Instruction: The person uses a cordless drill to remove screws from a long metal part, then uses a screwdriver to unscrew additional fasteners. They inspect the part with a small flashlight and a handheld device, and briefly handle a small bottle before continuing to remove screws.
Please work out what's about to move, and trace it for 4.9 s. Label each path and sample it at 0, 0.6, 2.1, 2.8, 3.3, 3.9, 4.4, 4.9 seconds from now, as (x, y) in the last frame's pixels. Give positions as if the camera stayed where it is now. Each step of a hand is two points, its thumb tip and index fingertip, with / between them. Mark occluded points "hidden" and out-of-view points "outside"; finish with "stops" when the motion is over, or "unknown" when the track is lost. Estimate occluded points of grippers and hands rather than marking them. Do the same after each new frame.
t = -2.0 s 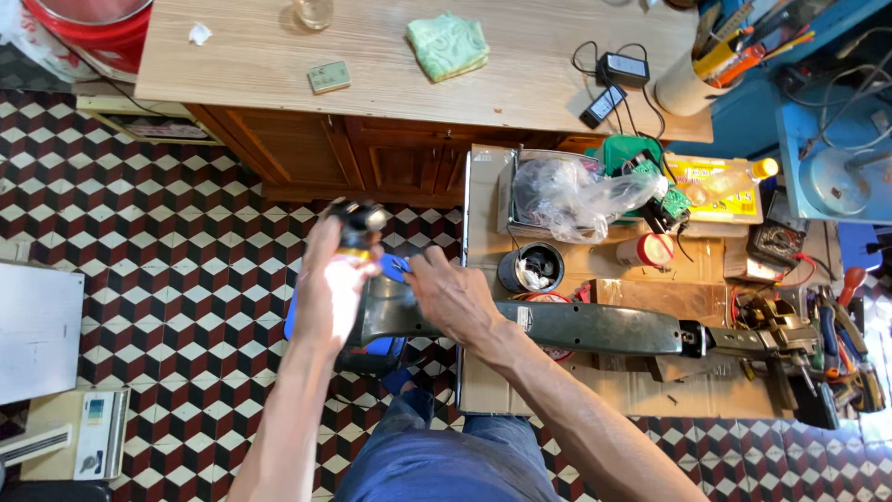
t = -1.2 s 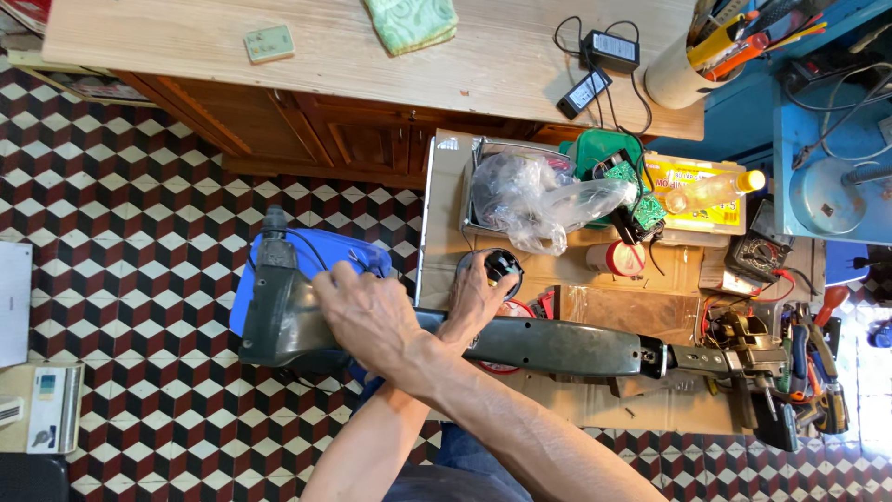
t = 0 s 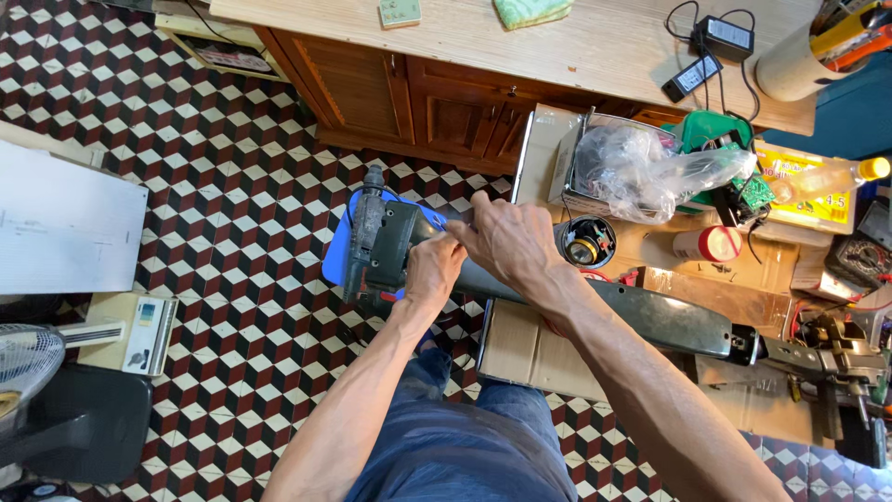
purple-handled screwdriver: (467, 226) (474, 230) (452, 278) (464, 274) (462, 279) (452, 283) (454, 272) (447, 275)
long dark metal housing: (551, 286) (551, 286) (538, 300) (533, 302) (529, 302) (526, 298) (522, 300) (519, 297)
left hand: (464, 246)/(458, 244) (469, 248)/(467, 230) (408, 293)/(363, 238) (406, 291)/(362, 238) stops
right hand: (452, 227)/(485, 217) (463, 240)/(467, 216) (449, 283)/(456, 264) (451, 270)/(480, 268) (450, 281)/(465, 265) (455, 294)/(457, 277) (448, 272)/(461, 259) (439, 279)/(455, 265)

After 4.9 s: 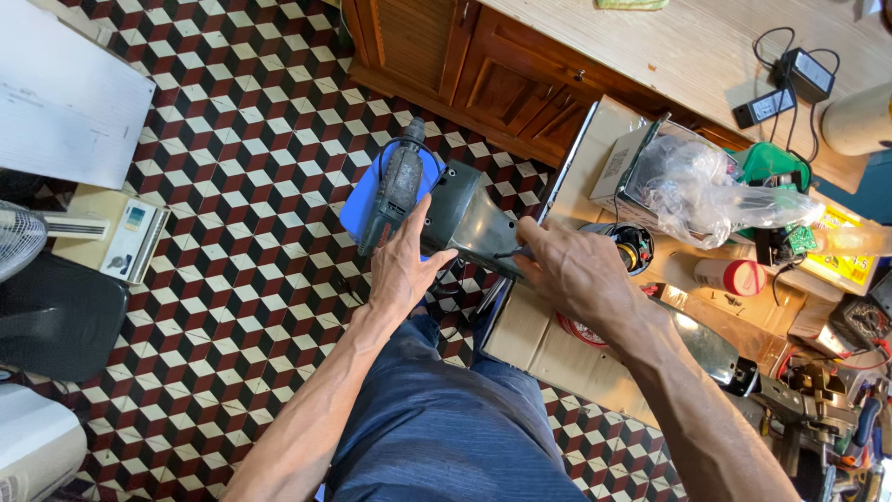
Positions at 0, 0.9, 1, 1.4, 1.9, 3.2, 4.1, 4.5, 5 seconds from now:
long dark metal housing: (585, 289) (601, 289) (599, 290) (604, 291) (609, 287) (610, 286) (611, 286) (607, 282) (602, 286)

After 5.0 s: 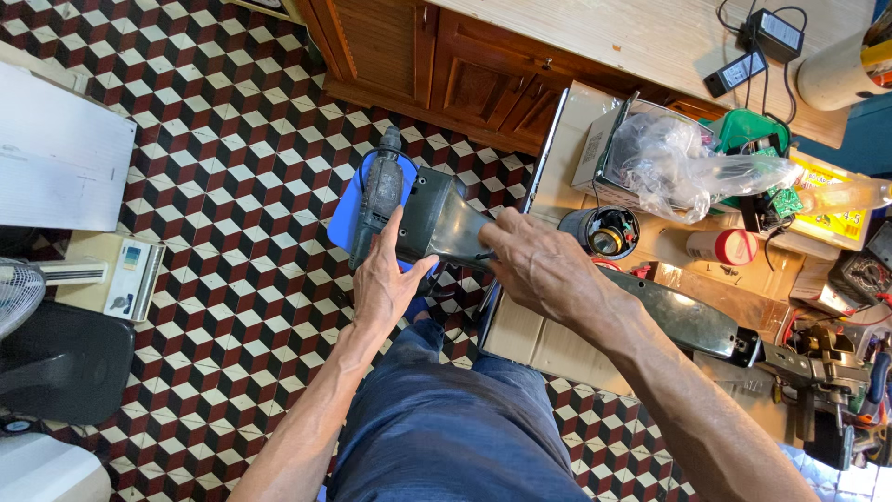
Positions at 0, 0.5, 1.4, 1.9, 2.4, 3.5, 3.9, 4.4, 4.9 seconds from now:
purple-handled screwdriver: (492, 257) hidden hidden hidden (495, 243) (508, 232) (509, 225) (502, 222) (486, 234)
long dark metal housing: (574, 282) (578, 274) (600, 274) (596, 273) (594, 282) (556, 263) (553, 263) stops
left hand: (439, 260)/(397, 205) (436, 260)/(394, 205) (431, 263)/(394, 208) (433, 258)/(393, 204) (495, 265)/(496, 235) (485, 247)/(474, 244) (483, 246)/(479, 242) (484, 246)/(475, 243) (478, 256)/(469, 253)
right hand: (490, 259)/(493, 241) (482, 249)/(495, 238) (471, 260)/(463, 221) (506, 242)/(502, 217) (509, 272)/(517, 210) (534, 282)/(540, 234) stops

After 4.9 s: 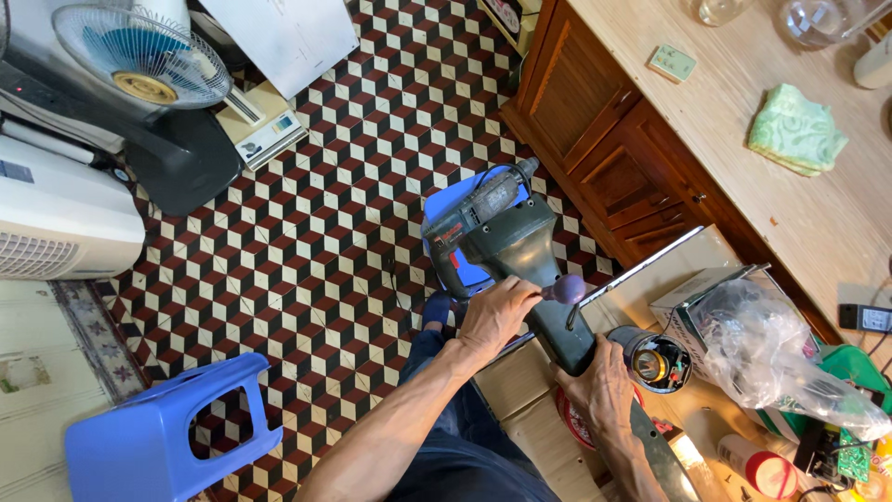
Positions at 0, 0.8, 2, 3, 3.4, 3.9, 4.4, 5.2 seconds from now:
purple-handled screwdriver: (559, 291) (539, 295) (593, 334) outside outside outside outside outside
long dark metal housing: (585, 363) (590, 374) (622, 380) (622, 380) (622, 380) (622, 380) (622, 380) (597, 381)
left hand: (538, 303)/(534, 294) (536, 301)/(522, 296) (571, 330)/(583, 321) (688, 395)/(683, 380) (703, 429)/(703, 429) (666, 373)/(664, 370) (653, 381)/(670, 349) (557, 393)/(610, 378)
right hand: (557, 368)/(599, 334) (556, 371)/(596, 336) (653, 407)/(685, 362) outside outside outside outside outside

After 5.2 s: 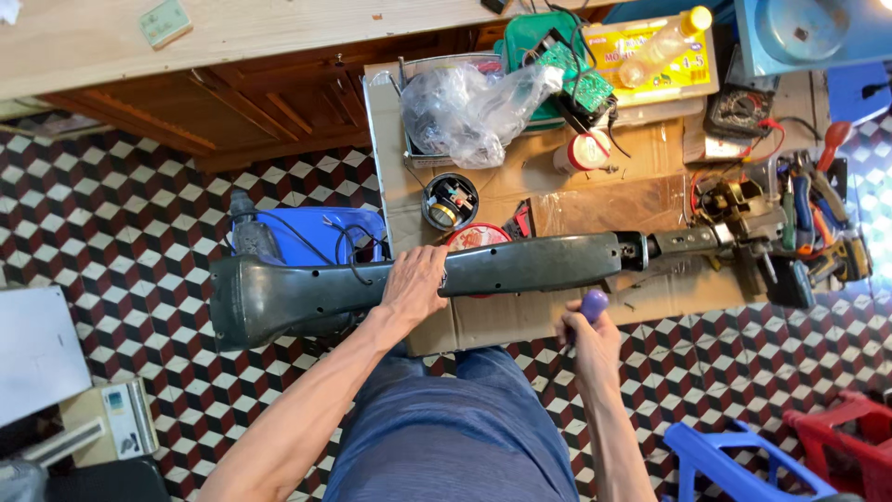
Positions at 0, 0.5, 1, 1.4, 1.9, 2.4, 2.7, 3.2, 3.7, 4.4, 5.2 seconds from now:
purple-handled screwdriver: (588, 311) (565, 307) (519, 293) (457, 281) (453, 282) (457, 281) (457, 281) (435, 274) (350, 263) (297, 275) (306, 260)
long dark metal housing: (425, 278) (429, 279) (422, 276) (415, 277) (413, 280) (415, 280) (414, 277) (412, 278) (417, 278) (413, 274) (381, 297)
left hand: (443, 300)/(446, 249) (445, 304)/(450, 253) (363, 311)/(348, 246) (316, 318)/(308, 260) (311, 317)/(307, 266) (312, 320)/(301, 266) (310, 318)/(303, 268) (315, 321)/(306, 270) (318, 321)/(310, 261) (323, 319)/(317, 260) (339, 271)/(340, 256)
right hand: (568, 313)/(568, 306) (548, 305)/(549, 299) (509, 297)/(518, 280) (449, 307)/(442, 244) (453, 296)/(442, 249) (455, 296)/(446, 248) (450, 295)/(446, 246) (400, 284)/(414, 262) (329, 271)/(351, 239) (280, 286)/(297, 257) (293, 276)/(320, 254)

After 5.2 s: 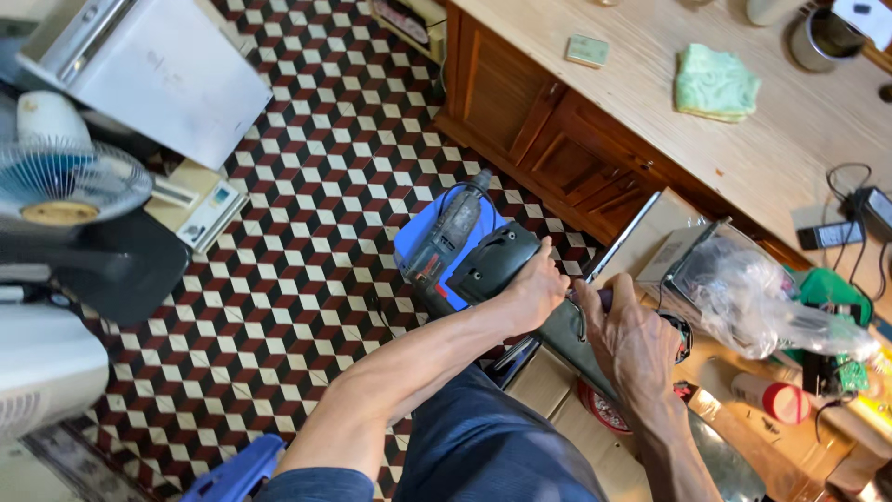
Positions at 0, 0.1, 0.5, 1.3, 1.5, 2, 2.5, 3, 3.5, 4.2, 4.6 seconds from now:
purple-handled screwdriver: (598, 297) (591, 301) (590, 293) (605, 303) (616, 304) (602, 307) (582, 297) (589, 283) (584, 275) (582, 274) (590, 274)
long dark metal housing: (592, 363) (588, 362) (611, 361) (606, 364) (605, 366) (591, 360) (596, 357) (613, 362) (621, 368) (625, 375) (630, 369)
left hand: (544, 300)/(548, 289) (543, 301)/(555, 280) (548, 308)/(558, 293) (547, 323)/(571, 292) (551, 321)/(572, 291) (543, 321)/(557, 299) (539, 313)/(551, 300) (513, 315)/(545, 272) (505, 318)/(539, 274) (507, 322)/(545, 276) (509, 322)/(542, 280)
right hand: (581, 298)/(608, 302) (574, 298)/(597, 292) (595, 284)/(608, 283) (619, 301)/(627, 294) (610, 301)/(630, 292) (599, 298)/(619, 291) (586, 294)/(601, 287) (594, 287)/(599, 262) (584, 280)/(596, 272) (589, 291)/(593, 276) (596, 292)/(595, 267)

